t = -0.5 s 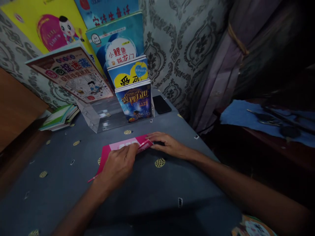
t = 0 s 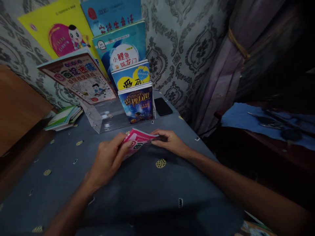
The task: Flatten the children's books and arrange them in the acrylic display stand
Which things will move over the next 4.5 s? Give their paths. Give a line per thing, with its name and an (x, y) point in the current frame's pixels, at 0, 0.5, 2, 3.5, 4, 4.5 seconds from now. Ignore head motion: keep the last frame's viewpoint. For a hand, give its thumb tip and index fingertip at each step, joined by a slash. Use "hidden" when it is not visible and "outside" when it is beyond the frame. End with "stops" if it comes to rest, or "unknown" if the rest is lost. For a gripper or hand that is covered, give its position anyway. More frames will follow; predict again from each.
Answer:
pink children's book with fox and tiger cover: (134, 142) (131, 146) (141, 154) stops
left hand: (131, 141)/(132, 146) (113, 122)/(111, 122) (122, 141)/(126, 135) (143, 134)/(146, 131) (142, 134)/(145, 130) (143, 141)/(145, 134)
right hand: (150, 142)/(148, 138) (154, 137)/(152, 138) (130, 148)/(124, 141) (149, 133)/(142, 129) stops

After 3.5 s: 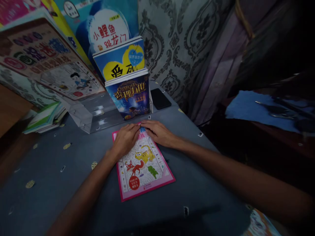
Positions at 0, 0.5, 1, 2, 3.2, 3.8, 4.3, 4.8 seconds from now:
left hand: (139, 132)/(142, 128) (137, 132)/(142, 127) (140, 140)/(141, 131) (166, 181)/(163, 160) (156, 174)/(161, 165) (147, 187)/(155, 175) (121, 192)/(129, 181) (123, 191)/(128, 181)
right hand: (146, 130)/(137, 126) (145, 132)/(136, 126) (145, 132)/(137, 127) (152, 141)/(142, 135) (151, 146)/(142, 139) (152, 164)/(142, 141) (145, 180)/(131, 161) (146, 210)/(130, 178)

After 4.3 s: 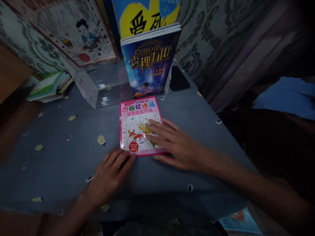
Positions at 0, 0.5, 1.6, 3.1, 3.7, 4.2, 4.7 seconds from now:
left hand: (128, 165)/(136, 156) (130, 164)/(136, 156) (137, 110)/(138, 103) (163, 154)/(162, 136) (164, 153)/(164, 142) (161, 150)/(165, 142) (160, 152)/(165, 142)
right hand: (154, 157)/(140, 138) (151, 182)/(138, 153) (152, 161)/(143, 147) (149, 109)/(145, 103) (161, 125)/(153, 120) (176, 145)/(163, 141) (172, 149)/(165, 148)

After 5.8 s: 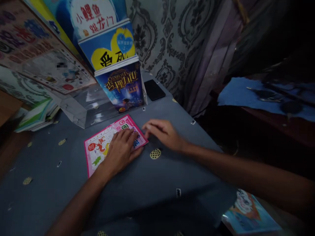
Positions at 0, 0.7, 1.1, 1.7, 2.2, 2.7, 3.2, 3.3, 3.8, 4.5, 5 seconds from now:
pink children's book with fox and tiger cover: (114, 144) (114, 144) (114, 144) (112, 146) (113, 149) (113, 152) (105, 144) (102, 143) (100, 138) (97, 137) (95, 138)
left hand: (140, 146)/(139, 135) (139, 144)/(140, 138) (139, 145)/(140, 137) (119, 133)/(118, 124) (119, 130)/(114, 124) (113, 128)/(107, 133) (93, 121)/(91, 128) (89, 120)/(88, 128) (79, 120)/(83, 125) (87, 136)/(96, 126) (86, 134)/(94, 128)
right hand: (144, 128)/(142, 136) (145, 121)/(142, 129) (142, 135)/(144, 142) (134, 140)/(133, 140) (119, 133)/(116, 125) (123, 134)/(120, 123) (119, 125)/(124, 124) (114, 135)/(118, 133) (105, 150)/(105, 153) (110, 144)/(112, 142) (111, 145)/(113, 144)

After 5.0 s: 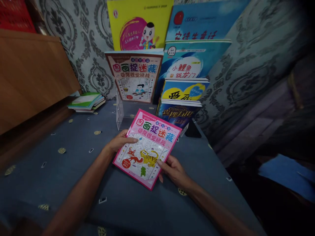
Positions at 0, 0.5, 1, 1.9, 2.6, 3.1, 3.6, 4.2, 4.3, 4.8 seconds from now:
pink children's book with fox and tiger cover: (146, 148) (147, 150) (147, 152) (135, 131) (130, 117) (130, 84) (135, 69) (134, 71) (134, 71) (136, 73)
left hand: (139, 141)/(141, 138) (140, 142)/(142, 137) (139, 139)/(142, 138) (126, 133)/(129, 127) (122, 117)/(122, 112) (116, 84)/(112, 80) (117, 70)/(110, 59) (119, 73)/(112, 63) (119, 73)/(113, 64) (122, 76)/(119, 68)
right hand: (157, 161)/(151, 159) (156, 162)/(151, 159) (156, 163)/(151, 159) (149, 141)/(141, 136) (145, 121)/(139, 121) (153, 89)/(149, 92) (157, 70)/(149, 67) (153, 74)/(146, 70) (152, 74)/(146, 68) (155, 77)/(166, 43)

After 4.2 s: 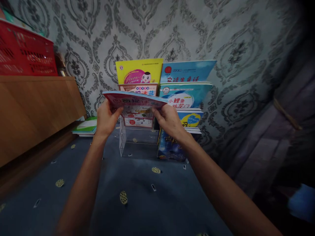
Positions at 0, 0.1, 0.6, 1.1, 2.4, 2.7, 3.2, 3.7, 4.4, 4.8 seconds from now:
left hand: (123, 107)/(118, 100) (124, 107)/(119, 100) (125, 108)/(123, 101) (124, 107)/(121, 99) (121, 97)/(123, 102) (122, 96)/(123, 103) (122, 100)/(123, 102) (122, 101)/(123, 103) stops
right hand: (152, 108)/(146, 104) (151, 109)/(146, 103) (154, 110)/(161, 87) (151, 115)/(155, 95) (154, 117)/(150, 106) (156, 119)/(151, 108) (156, 120)/(152, 110) (153, 119)/(152, 108) (145, 120)/(150, 107) (144, 119)/(151, 111)

